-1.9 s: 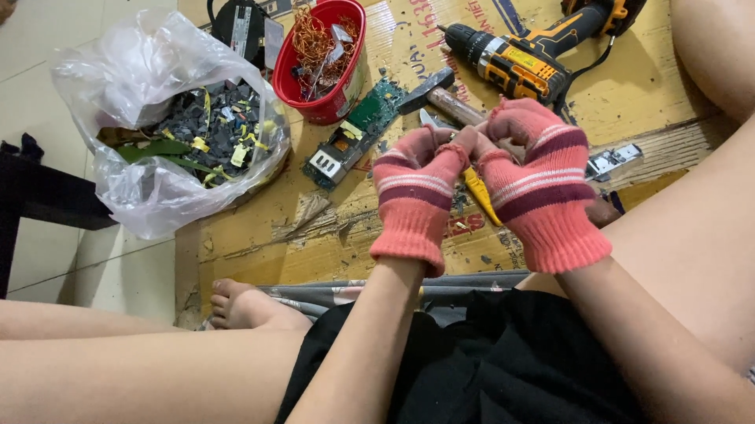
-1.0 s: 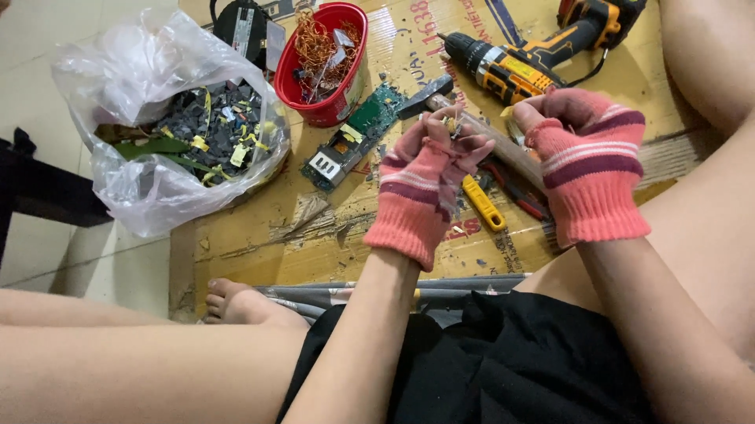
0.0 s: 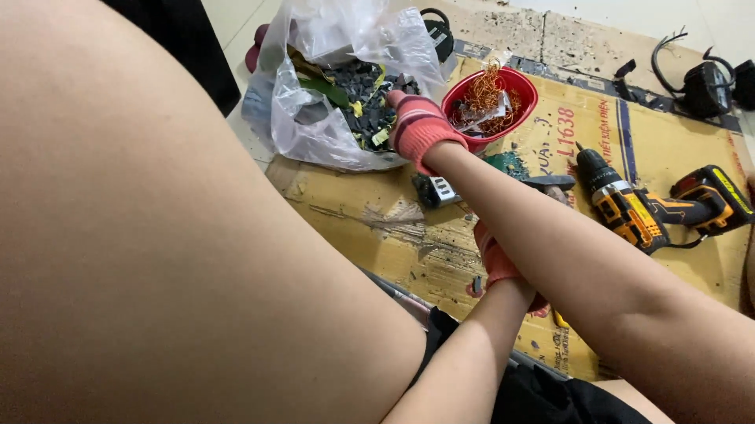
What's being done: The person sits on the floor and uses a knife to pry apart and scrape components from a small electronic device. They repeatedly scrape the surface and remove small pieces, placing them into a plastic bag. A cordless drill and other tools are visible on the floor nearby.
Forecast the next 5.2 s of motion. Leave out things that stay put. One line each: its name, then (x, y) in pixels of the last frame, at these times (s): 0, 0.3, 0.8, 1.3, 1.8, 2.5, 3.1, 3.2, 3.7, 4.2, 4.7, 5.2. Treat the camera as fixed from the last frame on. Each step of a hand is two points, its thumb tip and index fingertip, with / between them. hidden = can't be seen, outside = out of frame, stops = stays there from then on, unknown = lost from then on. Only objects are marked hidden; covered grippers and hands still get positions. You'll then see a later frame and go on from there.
small transformer coil with yellow tape: (531, 212) (512, 208) (590, 228) (591, 223) (600, 222) (614, 220) (638, 242) (639, 238) (643, 234) (636, 234) (638, 244) (623, 248)
left hand: (487, 194)/(487, 188) (503, 193)/(502, 188) (598, 238)/(603, 221) (587, 234)/(603, 223) (579, 200)/(580, 197) (610, 220)/(612, 214) (625, 241)/(622, 231) (626, 241)/(622, 231) (631, 246)/(641, 221) (622, 247)/(637, 230) (621, 255)/(646, 238) (601, 255)/(618, 248)
right hand: (401, 110)/(409, 117) (458, 97)/(474, 125) (624, 201)/(572, 249) (586, 216)/(579, 228) (583, 211)/(574, 225) (652, 236)/(646, 234) (675, 245)/(657, 238) (656, 247)/(653, 239) (651, 244)/(643, 244) (642, 249)/(653, 247) (656, 255)/(667, 257) (639, 245)/(647, 250)

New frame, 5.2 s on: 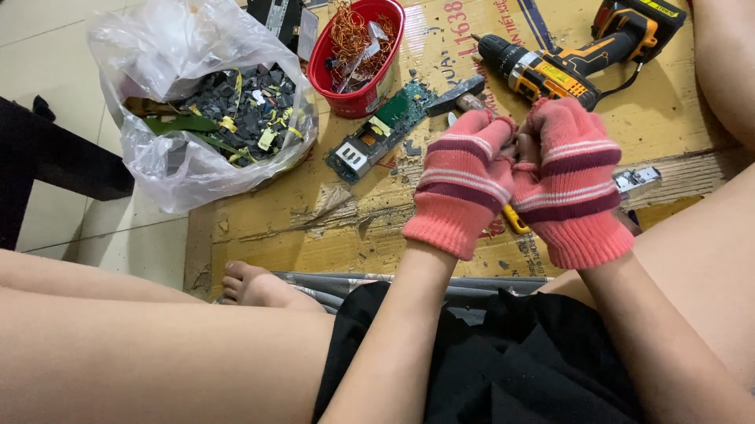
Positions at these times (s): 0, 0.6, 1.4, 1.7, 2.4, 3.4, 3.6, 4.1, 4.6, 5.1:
small transformer coil with yellow tape: (514, 141) (511, 136) (501, 153) (498, 183) (515, 161) (536, 153) (536, 160) (528, 169) (534, 162) (540, 155)
left hand: (501, 157)/(512, 143) (503, 148)/(509, 133) (497, 154)/(507, 134) (494, 167)/(506, 151) (509, 180)/(511, 168) (511, 152)/(524, 152) (513, 167)/(521, 151) (502, 170)/(509, 163) (516, 161)/(524, 157) (529, 154)/(540, 144)
right hand: (525, 131)/(530, 134) (524, 126)/(523, 138) (514, 159)/(513, 151) (511, 181)/(519, 181) (525, 168)/(514, 183) (536, 170)/(531, 155) (532, 174)/(537, 170) (523, 185)/(536, 182) (524, 187)/(528, 180) (533, 166)/(540, 152)

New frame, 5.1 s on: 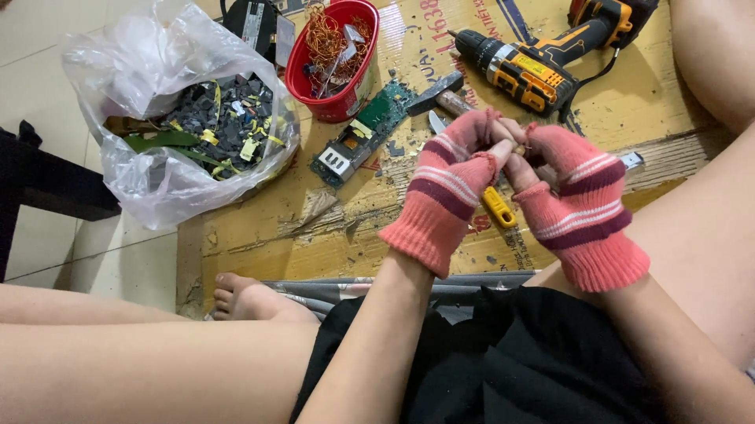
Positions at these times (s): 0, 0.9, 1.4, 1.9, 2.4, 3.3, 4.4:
small transformer coil with yellow tape: (517, 148) (519, 154) (486, 154) (494, 145) (493, 146) (482, 150) (462, 141)
left hand: (507, 148)/(516, 138) (505, 145)/(509, 138) (480, 133)/(489, 135) (493, 132)/(496, 131) (490, 137)/(495, 136) (480, 133)/(480, 126) (457, 134)/(457, 124)
right hand: (510, 160)/(516, 146) (521, 160)/(528, 177) (484, 171)/(474, 160) (495, 134)/(496, 144) (491, 130)/(498, 147) (486, 138)/(495, 148) (562, 109)/(556, 110)

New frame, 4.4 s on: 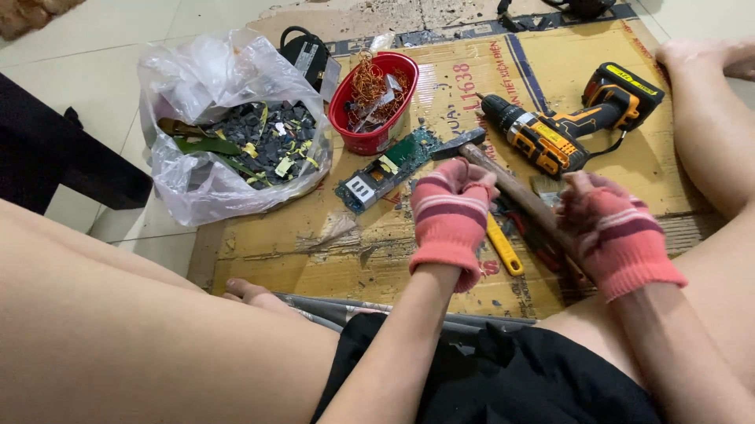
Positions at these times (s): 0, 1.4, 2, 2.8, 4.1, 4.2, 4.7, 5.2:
small transformer coil with yellow tape: (492, 188) (515, 178) (529, 192) (523, 210) (506, 197) (509, 197) (522, 188) (529, 206)
thin copper wire strand: hidden (545, 187) hidden hidden (525, 204) (537, 199) hidden hidden
left hand: (489, 182)/(490, 173) (507, 187)/(513, 176) (524, 204)/(525, 188) (531, 220)/(513, 205) (501, 189)/(511, 198) (521, 205)/(505, 198) (526, 201)/(521, 189) (528, 216)/(527, 205)
right hand: (582, 175)/(575, 175) (569, 199)/(573, 199) (535, 212)/(537, 212) (555, 210)/(560, 216) (545, 202)/(549, 196) (564, 193)/(570, 196) (564, 206)/(558, 194) (561, 200)/(552, 202)

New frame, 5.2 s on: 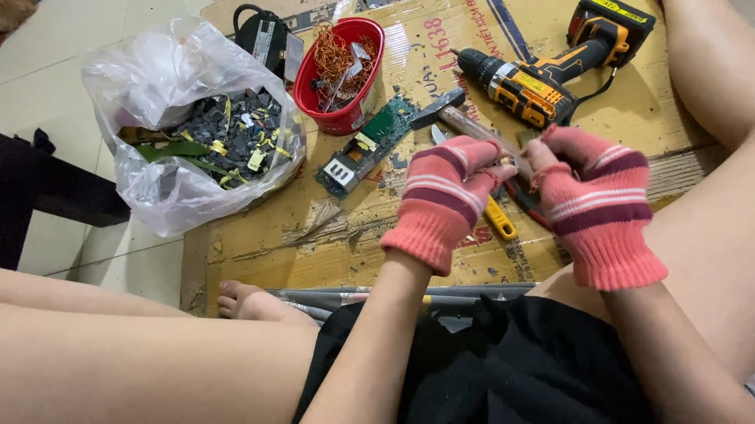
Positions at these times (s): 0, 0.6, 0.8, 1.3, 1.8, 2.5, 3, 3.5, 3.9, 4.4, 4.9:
small transformer coil with yellow tape: (505, 161) (497, 146) (496, 149) (505, 170) (507, 160) (509, 162) (517, 145) (509, 153) (486, 146) (466, 141) (458, 146)
thin copper wire strand: hidden hidden (510, 121) hidden hidden hidden hidden (515, 140) (507, 138) (496, 146) hidden
left hand: (505, 173)/(503, 161) (498, 147)/(495, 135) (501, 161)/(491, 149) (503, 158)/(493, 150) (514, 168)/(497, 151) (509, 169)/(499, 170) (508, 129)/(511, 137) (500, 142)/(512, 150) (475, 137)/(485, 139) (451, 128)/(462, 133) (456, 151)/(453, 144)
right hand: (538, 150)/(529, 153) (523, 173)/(512, 153) (531, 129)/(514, 99) (500, 132)/(498, 111) (519, 114)/(511, 114) (546, 163)/(529, 154) (538, 99)/(529, 103) (573, 75)/(571, 75) (585, 55)/(583, 62) (574, 61)/(577, 68) (536, 153)/(525, 150)

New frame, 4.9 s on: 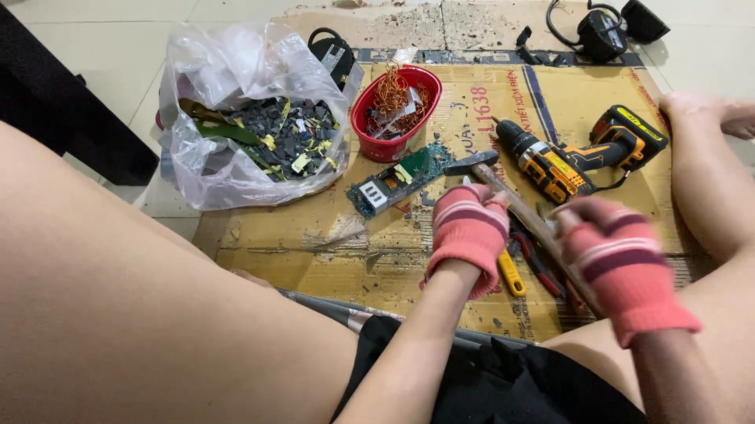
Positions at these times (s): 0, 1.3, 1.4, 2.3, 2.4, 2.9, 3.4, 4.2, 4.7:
small transformer coil with yellow tape: (498, 198) (490, 179) (493, 183) (528, 221) (520, 218) (530, 195) (484, 188) (521, 234) (532, 209)
left hand: (497, 202)/(492, 195) (483, 168)/(483, 157) (566, 214)/(561, 225) (522, 237)/(529, 216) (509, 232)/(515, 228) (534, 199)/(541, 200) (493, 183)/(486, 190) (524, 241)/(523, 243) (545, 203)/(538, 213)
right hand: (566, 221)/(554, 217) (557, 213)/(549, 224) (558, 228)/(555, 227) (591, 184)/(594, 207) (606, 177)/(608, 207) (645, 182)/(666, 194) (521, 226)/(530, 214) (720, 157)/(722, 139) (554, 245)/(545, 241)

